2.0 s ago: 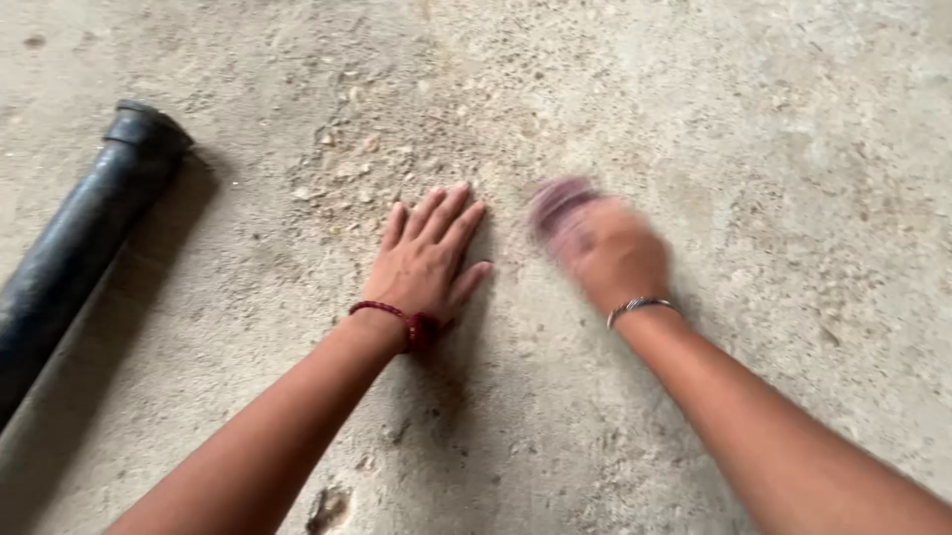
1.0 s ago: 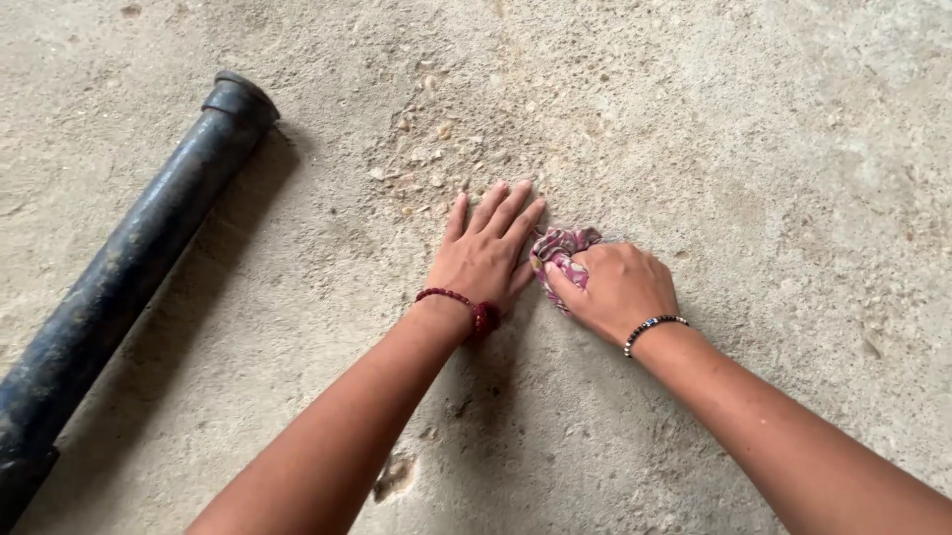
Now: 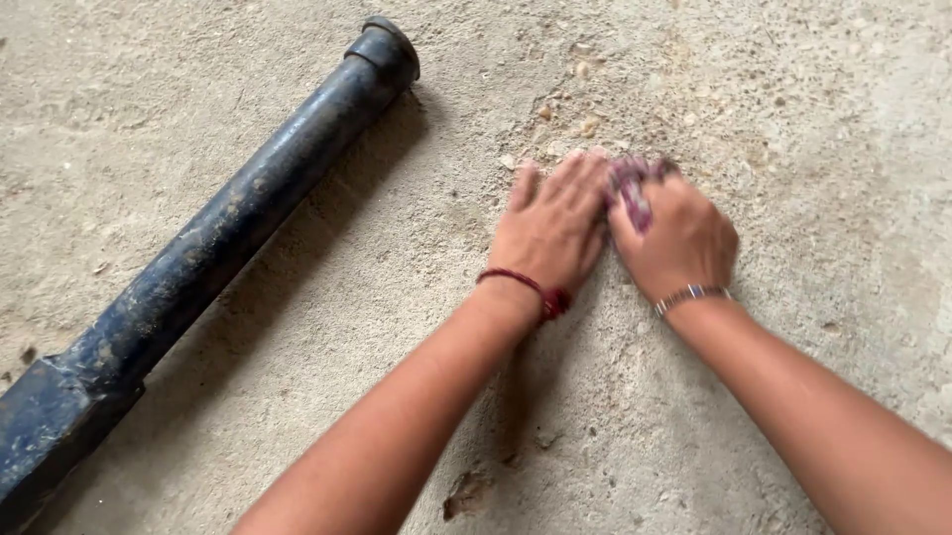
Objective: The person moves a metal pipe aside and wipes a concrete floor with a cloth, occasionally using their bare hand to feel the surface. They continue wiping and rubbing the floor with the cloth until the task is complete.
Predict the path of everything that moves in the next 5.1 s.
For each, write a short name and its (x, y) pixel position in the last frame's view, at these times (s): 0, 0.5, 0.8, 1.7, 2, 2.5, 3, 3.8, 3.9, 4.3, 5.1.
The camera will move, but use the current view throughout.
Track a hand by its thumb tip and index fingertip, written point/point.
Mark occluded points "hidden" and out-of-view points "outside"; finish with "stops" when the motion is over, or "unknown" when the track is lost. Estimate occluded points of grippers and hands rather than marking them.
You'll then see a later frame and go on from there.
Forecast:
pink patterned cloth: (634, 189) (575, 249) (452, 225) (494, 248) (621, 298) (711, 244) (536, 392) (675, 356) (675, 307) (767, 388) outside
left hand: (613, 220)/(612, 164) (547, 196)/(529, 134) (422, 189)/(409, 132) (440, 204)/(398, 144) (539, 295)/(514, 225) (494, 237)/(457, 171) (465, 193)/(460, 137) (477, 223)/(454, 161) (479, 223)/(456, 161) (485, 228)/(463, 163) (490, 240)/(473, 174)
right hand: (625, 208)/(644, 226) (572, 280)/(571, 246) (441, 245)/(433, 230) (481, 250)/(500, 249) (609, 300)/(616, 297) (641, 217)/(660, 220) (464, 474)/(456, 438) (567, 398)/(597, 393) (608, 295)/(631, 307) (711, 365)/(730, 367) (892, 343)/(912, 361)

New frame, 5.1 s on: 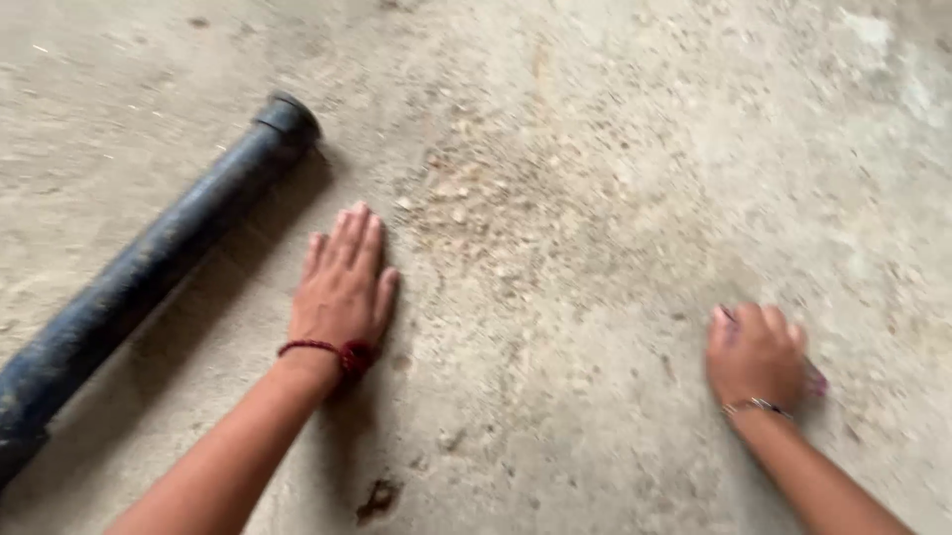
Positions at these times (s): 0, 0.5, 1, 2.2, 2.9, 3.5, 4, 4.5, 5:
pink patterned cloth: (771, 354) (773, 361) (794, 370) (823, 400) (739, 378) (559, 332) (577, 344) (658, 305) (589, 309)
left hand: (393, 270)/(371, 214) (400, 257)/(368, 204) (433, 281)/(418, 224) (455, 306)/(452, 241) (460, 303)/(453, 241) (532, 275)/(521, 293) (477, 247)/(473, 212) (464, 302)/(459, 235) (470, 307)/(466, 242)
right hand: (717, 317)/(734, 329) (728, 314)/(746, 328) (747, 327)/(763, 338) (754, 346)/(765, 361) (684, 310)/(689, 323) (619, 283)/(608, 275) (670, 255)/(685, 241) (610, 283)/(628, 263) (562, 280)/(585, 269)

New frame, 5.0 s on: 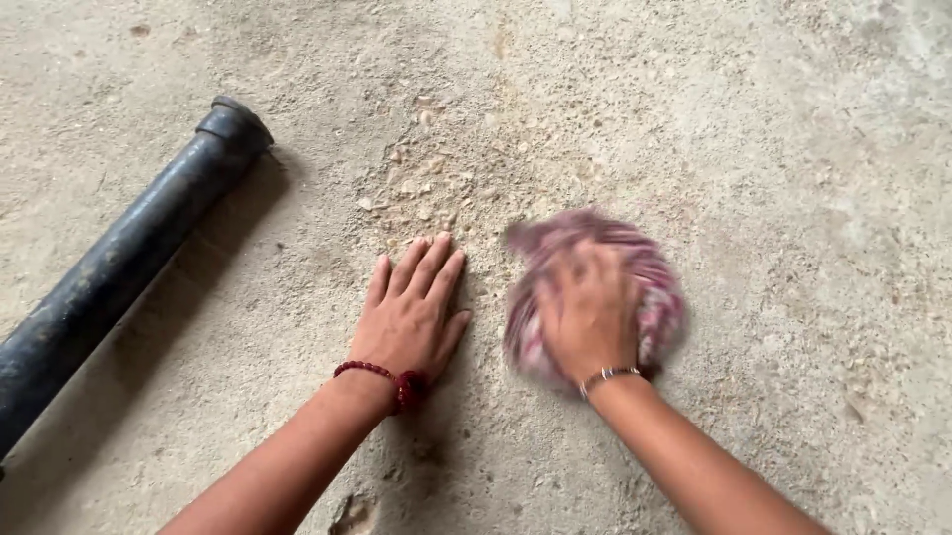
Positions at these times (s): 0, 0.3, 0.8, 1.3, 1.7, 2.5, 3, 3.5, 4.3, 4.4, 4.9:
pink patterned cloth: (593, 300) (667, 253) (589, 220) (434, 226) (376, 281) (353, 289) (336, 219) (453, 237) (560, 185) (565, 189) (590, 219)
left hand: (469, 314)/(457, 248) (468, 313)/(458, 248) (460, 302)/(455, 246) (376, 249)/(335, 193) (409, 269)/(415, 219) (337, 297)/(367, 252) (342, 200)/(371, 170) (449, 164)/(449, 134) (482, 237)/(475, 184) (478, 234)/(472, 182) (479, 239)/(483, 190)
right hand: (562, 274)/(585, 259) (628, 238)/(635, 229) (583, 190)/(595, 155) (413, 193)/(415, 169) (425, 210)/(428, 173) (420, 229)/(423, 177) (422, 222)/(430, 178) (426, 227)/(451, 150) (556, 178)/(567, 163) (565, 189)/(566, 169) (569, 225)/(590, 224)

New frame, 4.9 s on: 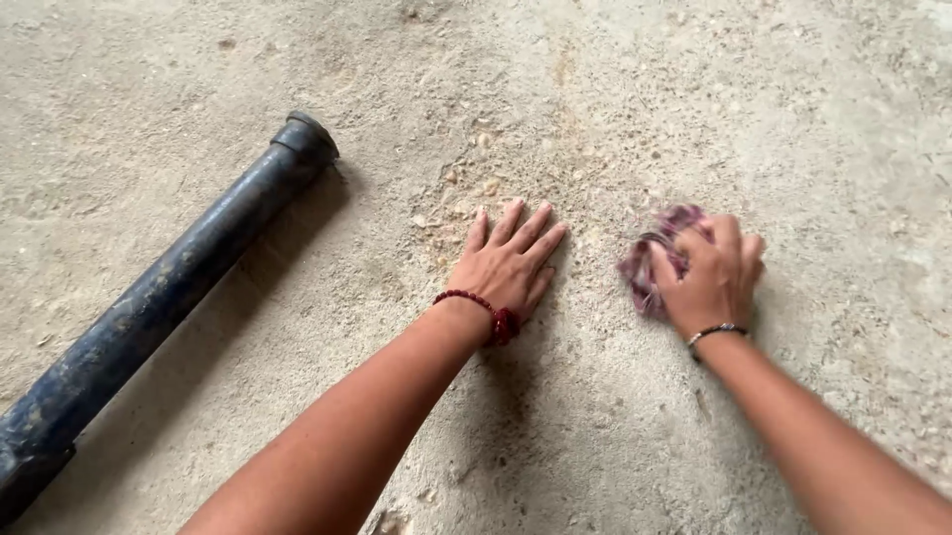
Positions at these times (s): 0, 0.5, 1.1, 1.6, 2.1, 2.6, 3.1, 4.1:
pink patterned cloth: (666, 260) (685, 323) (715, 379) (643, 322) (725, 376) (753, 432) (760, 479) outside
left hand: (552, 269)/(562, 220) (557, 272)/(566, 227) (566, 281)/(576, 233) (570, 281)/(579, 233) (560, 285)/(583, 230) (575, 405)/(627, 318) (620, 467)/(700, 391) (653, 507)/(706, 439)
right hand: (643, 264)/(666, 265) (669, 323)/(689, 320) (698, 374)/(711, 370) (632, 322)/(649, 322) (706, 375)/(725, 368) (743, 428)/(765, 440) (771, 484)/(795, 490) outside

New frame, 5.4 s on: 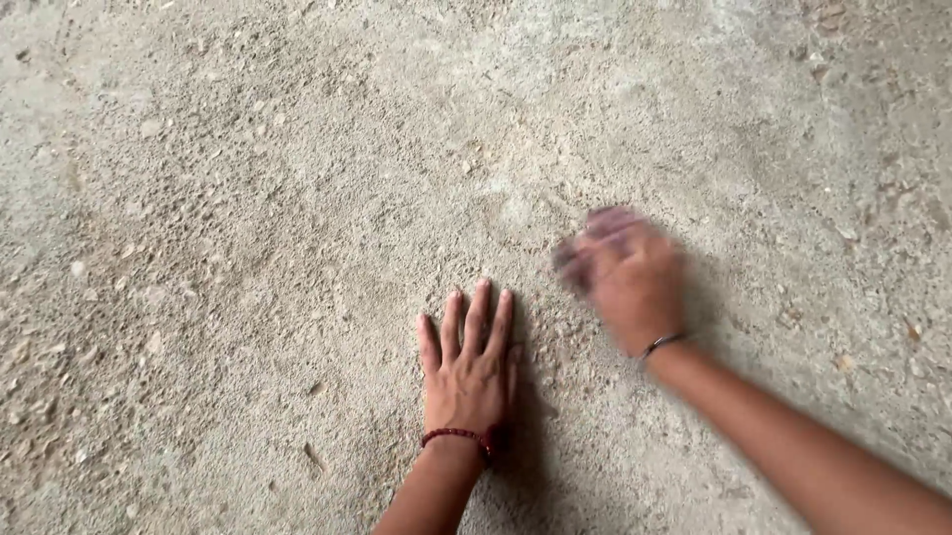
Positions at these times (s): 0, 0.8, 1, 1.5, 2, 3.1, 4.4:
pink patterned cloth: (601, 250) (661, 278) (575, 273) (632, 244) (593, 247) (496, 259) (302, 272)
left hand: (516, 343)/(506, 289) (534, 308)/(514, 260) (529, 275)/(503, 253) (617, 234)/(582, 216) (599, 138)/(564, 115) (515, 261)/(542, 229) (309, 265)/(308, 246)
right hand: (586, 247)/(583, 239) (650, 296)/(636, 265) (566, 305)/(546, 275) (645, 241)/(650, 225) (700, 208)/(696, 189) (646, 255)/(661, 214) (624, 269)/(632, 220)

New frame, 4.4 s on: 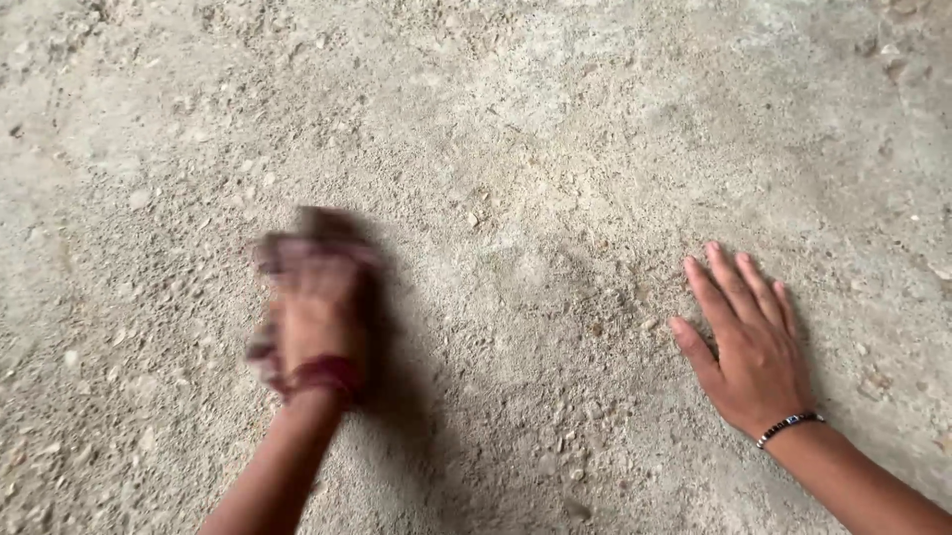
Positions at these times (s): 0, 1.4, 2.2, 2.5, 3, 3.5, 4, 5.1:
pink patterned cloth: (317, 302) (238, 376) (193, 406) (178, 439) (181, 320) (215, 311) (214, 281) (219, 384)
left hand: (323, 296)/(324, 271) (156, 385)/(160, 363) (202, 442)/(246, 374) (217, 484)/(237, 402) (203, 338)/(226, 301) (252, 324)/(279, 292) (218, 302)/(250, 268) (217, 362)/(223, 323)
right hand: (678, 325)/(690, 260) (309, 361)/(297, 287) (319, 364)/(305, 302) (319, 388)/(300, 324) (327, 359)/(310, 298) (303, 341)/(304, 290) (294, 346)/(302, 290) (265, 288)/(289, 279)

